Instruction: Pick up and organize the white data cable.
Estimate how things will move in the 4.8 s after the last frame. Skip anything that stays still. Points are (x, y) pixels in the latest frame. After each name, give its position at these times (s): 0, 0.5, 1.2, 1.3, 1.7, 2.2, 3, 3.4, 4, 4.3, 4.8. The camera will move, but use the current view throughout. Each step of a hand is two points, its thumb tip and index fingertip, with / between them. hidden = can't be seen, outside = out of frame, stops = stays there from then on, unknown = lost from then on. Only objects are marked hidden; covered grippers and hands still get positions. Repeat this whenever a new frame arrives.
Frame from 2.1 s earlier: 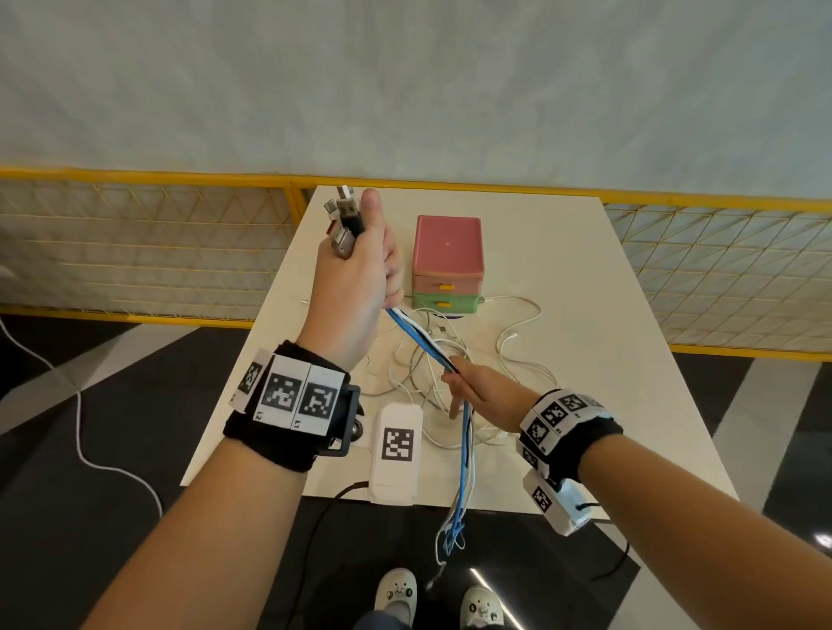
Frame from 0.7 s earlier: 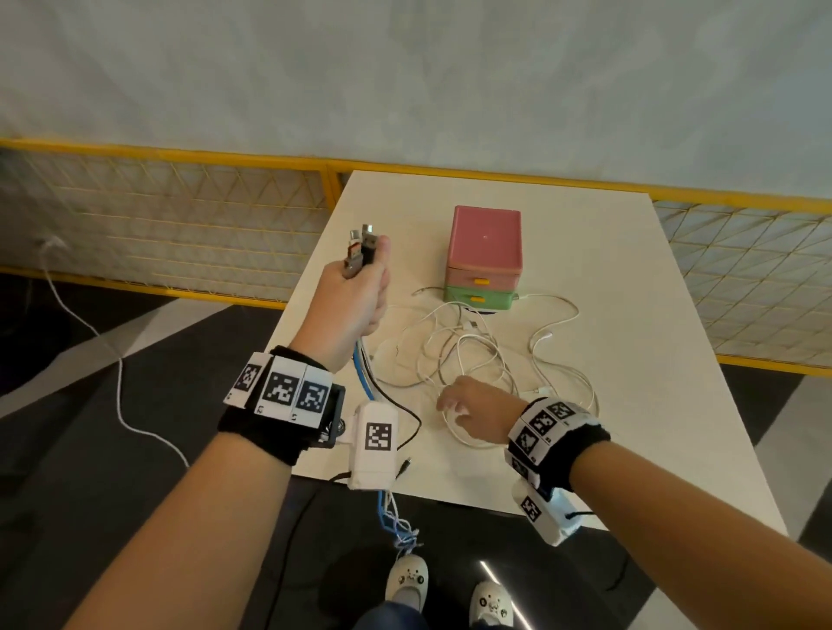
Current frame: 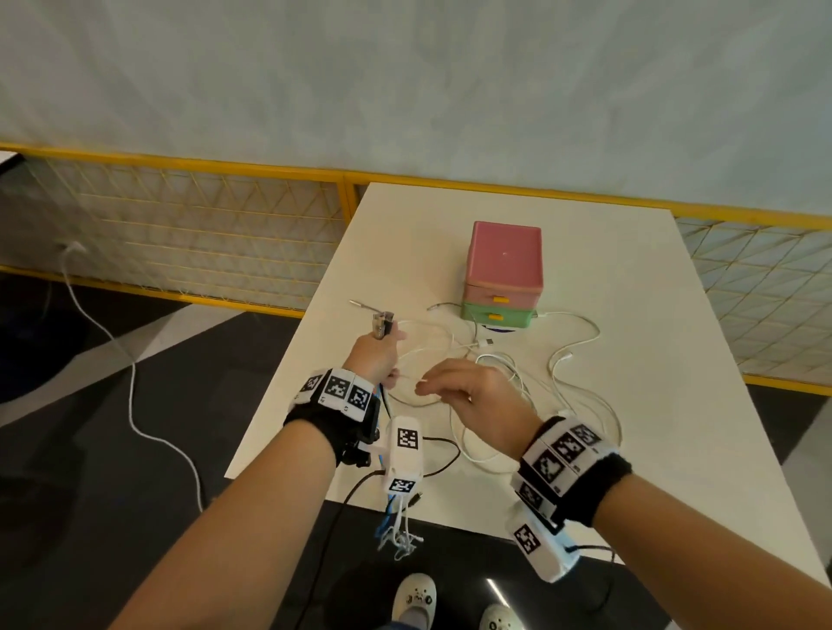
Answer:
bundle of blue, black and white cables: (386, 400) (421, 415) (416, 416) (425, 402) (454, 372) (415, 363) (469, 408) (410, 370) (447, 369) (438, 370) (432, 355)
white data cable: (422, 381) (462, 371) (512, 292) (490, 321) (484, 354) (543, 336) (579, 330) (607, 296) (579, 286) (588, 258) (616, 247)
left hand: (395, 319)/(410, 336) (463, 308)/(457, 349) (446, 304)/(465, 329) (455, 283)/(484, 299) (486, 259)/(514, 278) (468, 221)/(491, 235) (565, 315)/(568, 346) (430, 245)/(448, 239) (474, 239)/(511, 224) (475, 242)/(482, 161) (461, 204)/(484, 194)
right hand: (442, 389)/(419, 391) (462, 328)/(442, 353) (510, 280)/(495, 307) (486, 311)/(482, 341) (474, 354)/(485, 385) (543, 334)/(555, 365) (568, 319)/(578, 352) (641, 310)/(633, 334) (587, 294)/(580, 317) (597, 268)/(585, 287) (626, 261)/(607, 277)

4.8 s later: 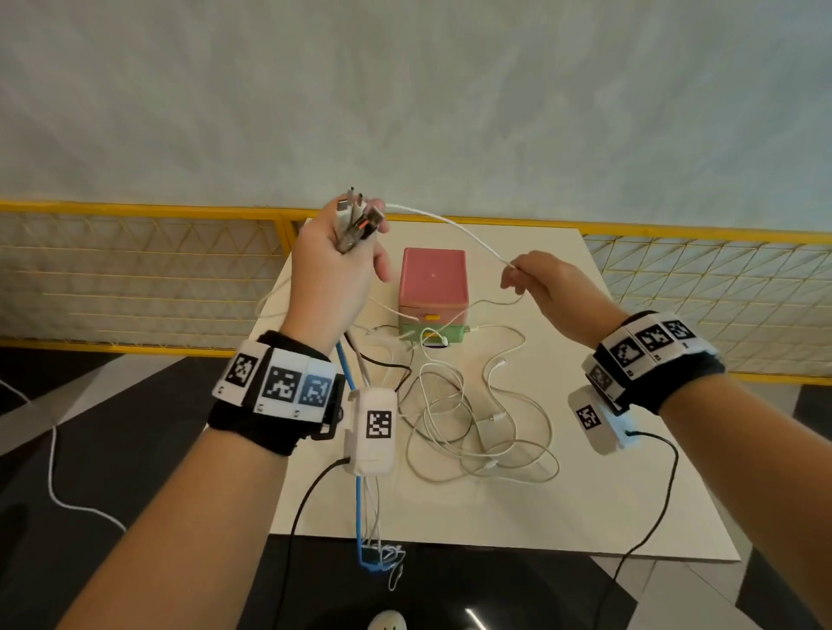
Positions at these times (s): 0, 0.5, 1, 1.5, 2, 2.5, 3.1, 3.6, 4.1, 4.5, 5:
bundle of blue, black and white cables: (348, 366) (348, 382) (360, 403) (356, 414) (363, 416) (357, 419) (343, 410) (372, 432) (367, 429) (343, 415) (377, 440)
white data cable: (501, 258) (514, 216) (522, 261) (536, 239) (519, 249) (528, 300) (527, 289) (509, 417) (567, 344) (483, 350) (467, 602)
left hand: (363, 230)/(380, 220) (362, 229)/(377, 232) (400, 258)/(425, 265) (387, 261)/(393, 299) (400, 269)/(410, 302) (379, 262)/(390, 291) (344, 243)/(353, 277) (422, 291)/(426, 326) (395, 278)/(404, 301) (323, 247)/(332, 282) (438, 315)/(440, 353)
right hand: (518, 271)/(505, 286) (547, 239)/(514, 236) (546, 281)/(514, 265) (582, 219)/(540, 220) (563, 231)/(518, 238) (546, 300)/(530, 302) (563, 340)/(561, 359) (516, 430)/(516, 447) (592, 299)/(599, 300) (628, 390)/(613, 396) (519, 537)/(518, 536)

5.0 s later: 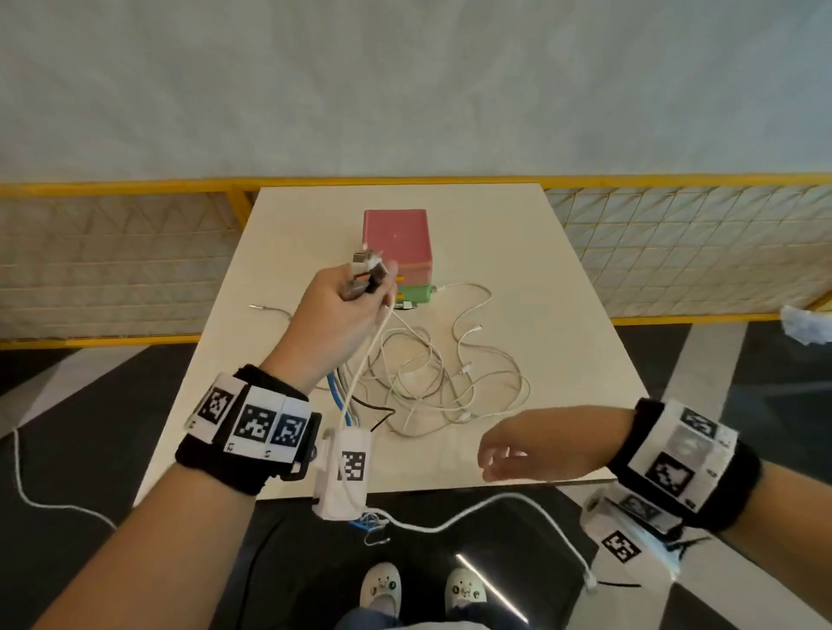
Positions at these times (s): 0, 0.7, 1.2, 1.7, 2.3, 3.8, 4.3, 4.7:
bundle of blue, black and white cables: (341, 392) (430, 401) (433, 391) (357, 358) (357, 357) (338, 305) (345, 335) (365, 340)
white data cable: (435, 529) (463, 457) hidden hidden hidden hidden hidden hidden
white data cable: hidden hidden hidden hidden (454, 334) (417, 269) (425, 243) (439, 264)
left hand: (392, 264)/(397, 302) (444, 265)/(450, 241) (437, 261)/(452, 298) (338, 207)/(318, 256) (371, 252)/(363, 291) (353, 184)/(330, 213) (377, 222)/(385, 239) (411, 244)/(430, 257)
right hand: (485, 470)/(486, 471) (395, 318)/(394, 347) (394, 305)/(394, 328) (442, 427)/(428, 407) (448, 356)/(455, 349) (461, 300)/(456, 317) (447, 246)/(448, 268) (431, 247)/(433, 267)

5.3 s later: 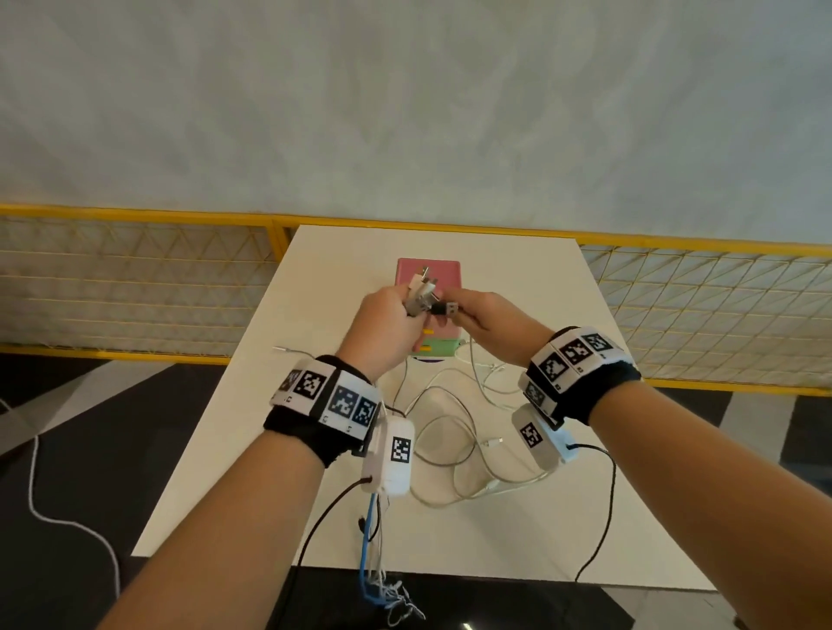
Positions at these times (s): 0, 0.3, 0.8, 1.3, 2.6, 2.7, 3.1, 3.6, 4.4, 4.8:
bundle of blue, black and white cables: (378, 409) (331, 380) (373, 395) (344, 391) (456, 498) (447, 496) (457, 495) (459, 484) (461, 462) (431, 434)
white data cable: (471, 340) (442, 287) (456, 281) (452, 240) hidden hidden hidden hidden hidden hidden
left hand: (424, 305)/(432, 314) (341, 234)/(355, 248) (407, 277)/(430, 269) (380, 264)/(400, 268) (480, 345)/(478, 348) (479, 345)/(476, 366) (477, 325)/(487, 350) (462, 345)/(485, 364) (453, 290)/(421, 263) (406, 267)/(410, 333)
right hand: (443, 307)/(436, 317) (479, 309)/(484, 327) (466, 292)/(467, 308) (491, 279)/(475, 273) (428, 393)/(435, 431) (427, 393)/(433, 425) (432, 389)/(434, 421) (435, 384)/(437, 408) (429, 363)/(454, 396) (413, 396)/(414, 414)

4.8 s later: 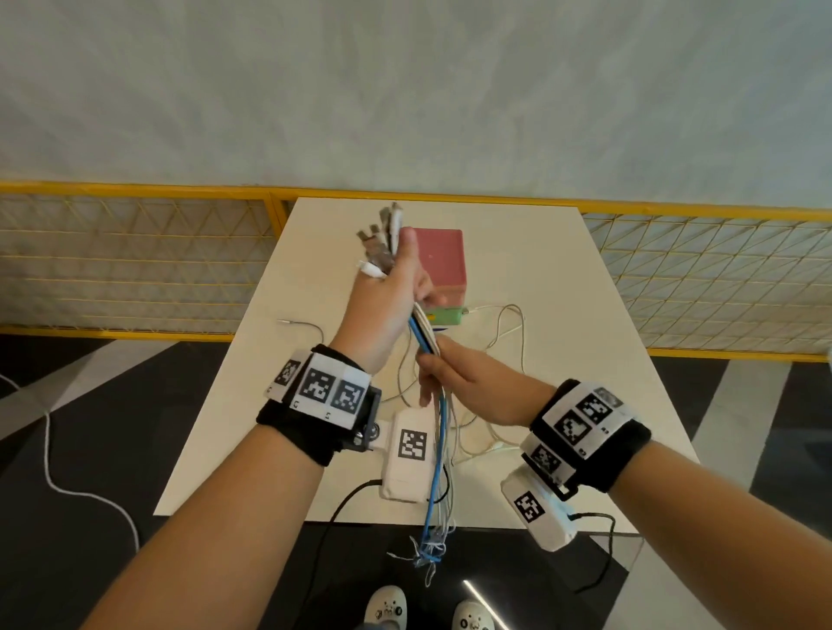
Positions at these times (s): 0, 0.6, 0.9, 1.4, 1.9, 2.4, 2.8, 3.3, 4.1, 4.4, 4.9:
bundle of blue, black and white cables: (441, 390) (386, 376) (383, 385) (407, 391) (410, 378) (365, 330) (406, 375) (357, 365) (377, 370) (351, 356) (382, 418)
white data cable: hidden (487, 429) (482, 406) (507, 388) (474, 357) (477, 303) (482, 317) (475, 269) (461, 246) (452, 265) (468, 287)
white data cable: hidden (513, 320) (513, 320) (511, 337) (510, 354) (508, 370) (511, 335) (500, 343) (492, 333) (537, 315) (537, 315)
left hand: (413, 226)/(419, 291) (398, 261)/(388, 309) (403, 269)/(391, 315) (450, 270)/(458, 295) (457, 258)/(458, 293) (355, 184)/(351, 224) (464, 240)/(467, 287) (397, 237)/(388, 249) (398, 214)/(409, 225) (330, 187)/(351, 201) (453, 278)/(464, 287)
right hand: (421, 355)/(423, 373) (503, 406)/(496, 395) (487, 371)/(491, 369) (487, 289)/(487, 247) (457, 301)/(447, 318) (510, 319)/(507, 335) (473, 255)/(468, 265) (508, 288)/(508, 308) (479, 266)/(479, 284) (501, 300)/(498, 316) (468, 277)/(457, 280)

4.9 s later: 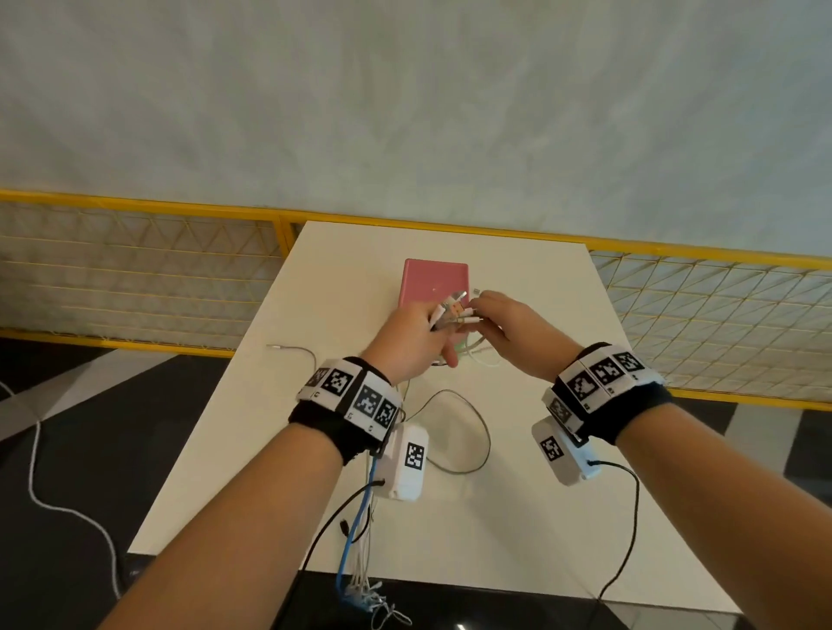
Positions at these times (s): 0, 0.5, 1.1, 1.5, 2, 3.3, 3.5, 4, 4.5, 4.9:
bundle of blue, black and white cables: (373, 468) (376, 431) (364, 419) (369, 440) (399, 502) (311, 450) (316, 452) (330, 459) (368, 444) (388, 434)
white data cable: (471, 331) (463, 309) (474, 323) (463, 491) outside hidden hidden hidden hidden hidden
grey braided data cable: (460, 472) (460, 472) (460, 472) (460, 472) (460, 472) (460, 472) (338, 414) (372, 439) (383, 367) (432, 375)
left hand: (455, 321)/(467, 331) (426, 275)/(437, 291) (438, 306)/(422, 340) (408, 292)/(428, 347) (477, 355)/(519, 372) (322, 320)/(334, 365) (331, 328)/(342, 367) (353, 346)/(366, 379) (396, 329)/(416, 335) (427, 327)/(440, 350)
right hand: (471, 319)/(460, 321) (489, 344)/(479, 337) (465, 306)/(466, 274) (479, 514)/(482, 510) (411, 450)/(399, 438) (394, 411)/(390, 392) (377, 422)/(398, 406) (412, 437)/(430, 419) (405, 420)/(407, 413) (425, 383)/(419, 400)

